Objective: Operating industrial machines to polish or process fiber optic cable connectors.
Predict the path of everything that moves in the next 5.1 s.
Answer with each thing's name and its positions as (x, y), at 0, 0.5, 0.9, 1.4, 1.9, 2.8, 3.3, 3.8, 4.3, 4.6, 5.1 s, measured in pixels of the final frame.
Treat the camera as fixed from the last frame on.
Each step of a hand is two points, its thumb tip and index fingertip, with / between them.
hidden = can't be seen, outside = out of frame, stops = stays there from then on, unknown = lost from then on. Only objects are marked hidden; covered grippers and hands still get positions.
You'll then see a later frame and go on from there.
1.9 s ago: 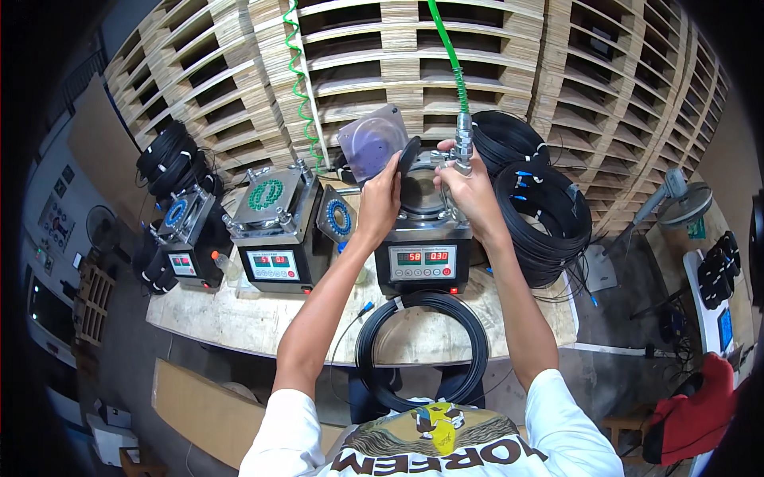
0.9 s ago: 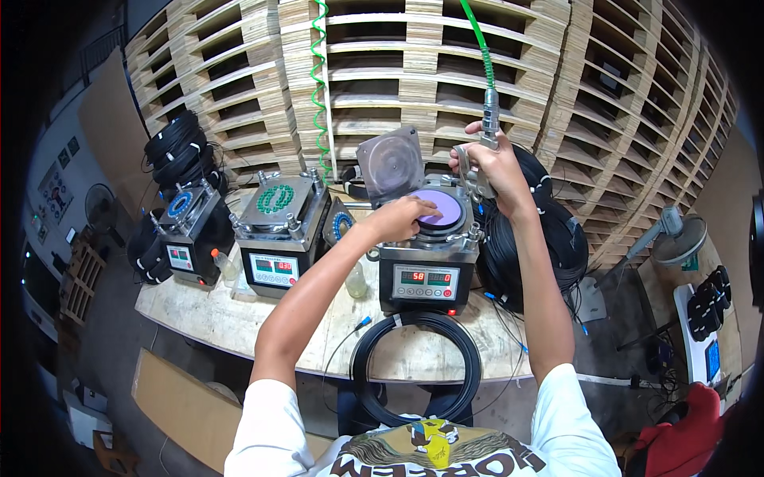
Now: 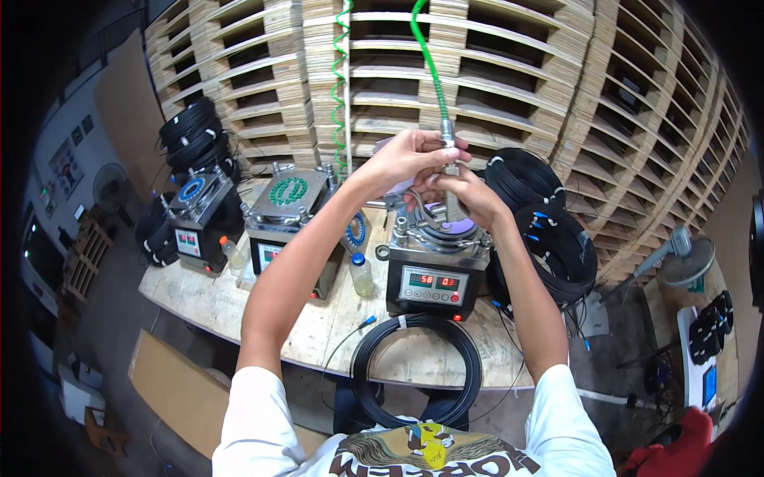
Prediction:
metal spray gun on green hose: (450, 181) (313, 105) (313, 118) (332, 138) stops
square metal connector fixture plate: (388, 155) (388, 155) (388, 155) (388, 155) (388, 155) (407, 165) (416, 163) (410, 164) stops
clear plastic bottle with blue cap: (361, 275) (361, 275) (361, 275) (361, 275) (374, 242) (475, 215) (465, 187) (449, 192) (489, 210) (470, 182) (362, 213)
left hand: (454, 149)/(462, 146) (337, 71)/(336, 75) (312, 92)/(307, 93) (363, 268)/(355, 234) (381, 245)/(371, 220) (396, 185)/(394, 181) (399, 186)/(397, 182) (397, 185)/(396, 182) (393, 181)/(390, 177) (436, 171)/(418, 153) (372, 214)/(345, 193)
right hand: (432, 183)/(423, 182) (479, 206)/(475, 197) (484, 212)/(475, 200) (484, 205)/(477, 193) (460, 223)/(461, 204) (479, 230)/(480, 203) (467, 200)/(467, 182) (458, 207)/(452, 188) (480, 221)/(483, 204) (464, 190)/(472, 163) (482, 200)/(485, 190)

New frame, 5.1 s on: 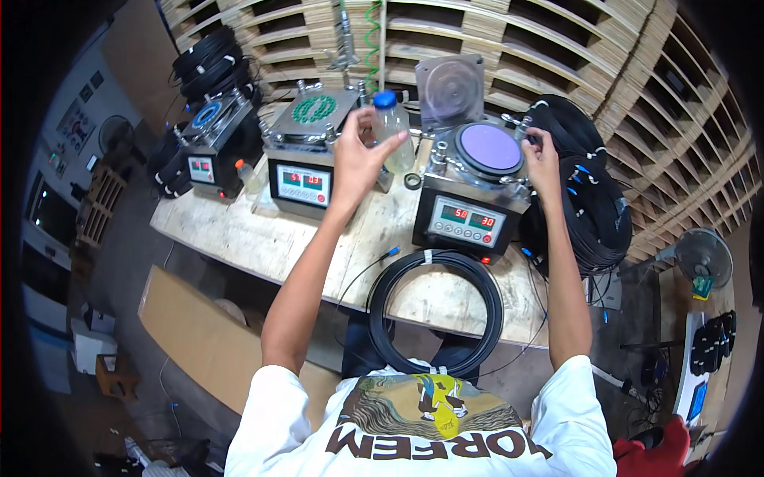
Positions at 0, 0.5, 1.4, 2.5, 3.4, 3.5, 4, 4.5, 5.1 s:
square metal connector fixture plate: (450, 89) (450, 89) (459, 85) (487, 124) (483, 142) stops
clear plastic bottle with blue cap: (393, 134) (374, 211) (380, 206) stops
left hand: (403, 138)/(373, 114) (387, 211)/(365, 195) (435, 115)/(435, 104) (447, 121)/(448, 115) (444, 139)/(433, 128) (442, 140)/(433, 130) (391, 182)/(391, 176) (360, 266)/(359, 262) (400, 248)/(399, 243)
right hand: (521, 140)/(525, 130) (521, 150)/(524, 137) (511, 113)/(506, 108) (513, 123)/(511, 118) (508, 144)/(514, 142) (507, 146)/(512, 144) (539, 196)/(538, 191) (538, 293)/(546, 287) (506, 275)/(508, 273)

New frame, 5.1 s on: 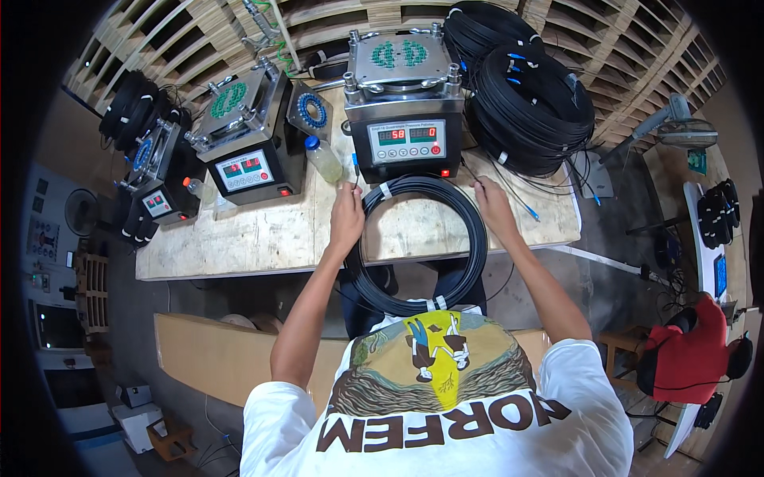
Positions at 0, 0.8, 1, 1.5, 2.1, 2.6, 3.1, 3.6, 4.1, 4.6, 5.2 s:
black fiber cable coil with blue connectors: (418, 246) (412, 254) (388, 242) (205, 177) (193, 135) (205, 151) (205, 156) (207, 155) (210, 150) (201, 145) (203, 142)
left hand: (358, 191)/(357, 187) (357, 201)/(352, 201) (316, 185)/(309, 186) (167, 126)/(163, 127) (182, 113)/(182, 112) (196, 107)/(199, 105) (173, 102)/(180, 101) (188, 99)/(197, 98) (194, 99)/(203, 100) (193, 88)/(201, 86) (206, 75)/(211, 74)
right hand: (475, 183)/(478, 181) (458, 210)/(473, 193) (437, 185)/(455, 164) (284, 90)/(297, 89) (259, 66)/(270, 64) (277, 82)/(287, 80) (278, 70)/(284, 70) (268, 55)/(275, 56) (274, 49)/(273, 44) (246, 53)/(251, 46) (265, 72)/(270, 71)

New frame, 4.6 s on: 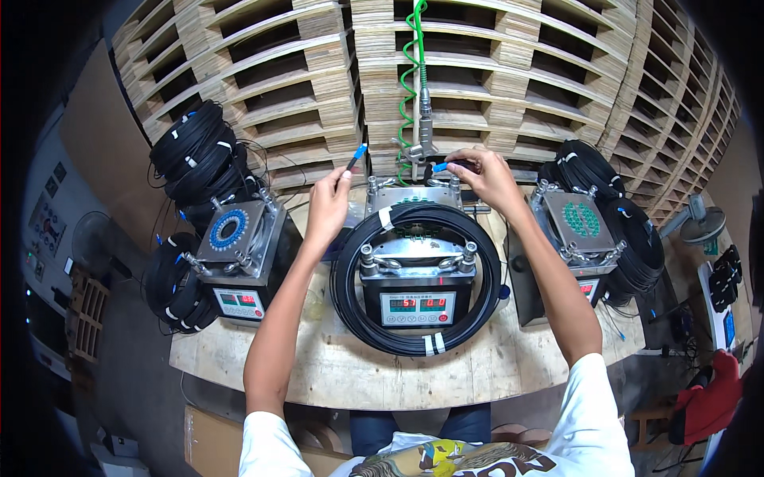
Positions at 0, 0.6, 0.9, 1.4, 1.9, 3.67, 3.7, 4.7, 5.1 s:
left hand: (349, 173)/(352, 173) (382, 166)/(382, 167) (406, 162)/(405, 162) (347, 175)/(352, 170) (393, 189)/(390, 183) (395, 181)/(388, 177) (395, 184)/(389, 179) (418, 190)/(416, 186) (412, 175)/(420, 181)
right hand: (450, 166)/(450, 157) (454, 194)/(456, 194) (484, 201)/(484, 197) (468, 162)/(464, 151) (437, 198)/(431, 188) (431, 199)/(426, 194) (430, 202)/(427, 197) (432, 179)/(445, 188) (422, 185)/(447, 177)

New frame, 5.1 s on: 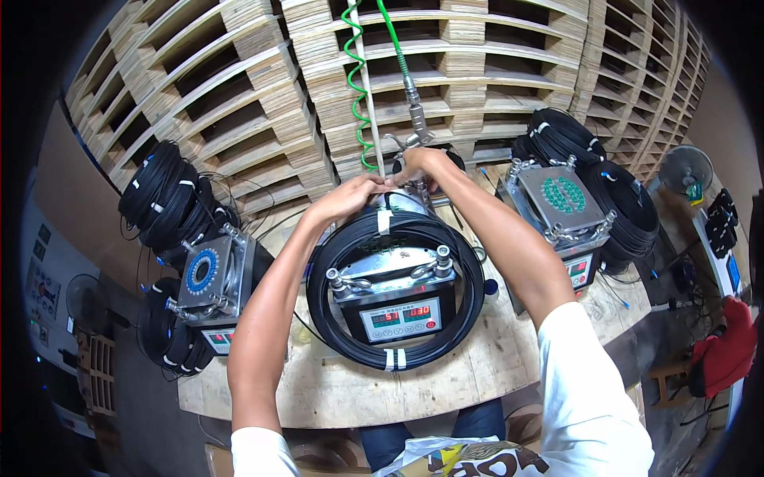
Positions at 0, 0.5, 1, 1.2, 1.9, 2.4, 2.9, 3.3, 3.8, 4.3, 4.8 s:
left hand: (372, 180)/(384, 183) (371, 175)/(381, 185) (371, 174)/(383, 184) (366, 175)/(379, 186) (331, 165)/(352, 175) (328, 180)/(328, 182) (321, 179)/(327, 190) (333, 184)/(334, 196) (373, 287)/(356, 267) (340, 297)/(339, 281) (319, 296)/(310, 284)
right hand: (386, 187)/(413, 172) (416, 163)/(421, 173) (411, 166)/(412, 170) (422, 166)/(415, 162) (420, 185)/(434, 160) (417, 190)/(433, 163) (420, 189)/(437, 163) (425, 189)/(439, 167) (464, 197)/(459, 184) (464, 235)/(459, 217) (463, 238)/(459, 219)

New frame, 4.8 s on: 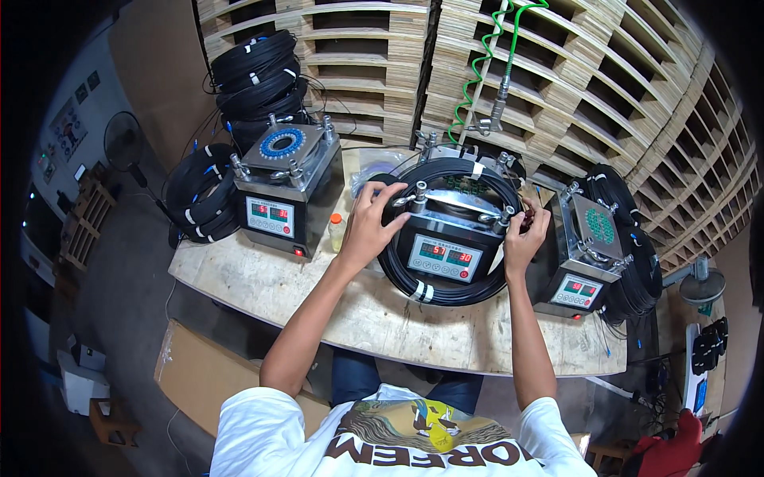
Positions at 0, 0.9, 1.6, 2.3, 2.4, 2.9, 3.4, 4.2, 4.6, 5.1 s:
left hand: (403, 199)/(399, 187) (398, 199)/(394, 199) (395, 201)/(391, 200) (396, 201)/(391, 201) (397, 202)/(392, 201) (400, 199)/(396, 194) (401, 201)/(396, 195) (389, 216)/(368, 193) (370, 222)/(363, 201) (367, 233)/(364, 210)
right hand: (522, 215)/(526, 200) (490, 240)/(499, 230) (512, 237)/(522, 234) (512, 232)/(522, 239) (513, 233)/(522, 241) (469, 261)/(481, 250) (467, 265)/(467, 252) (496, 268)/(530, 257) (495, 269)/(518, 254) (502, 263)/(525, 247)

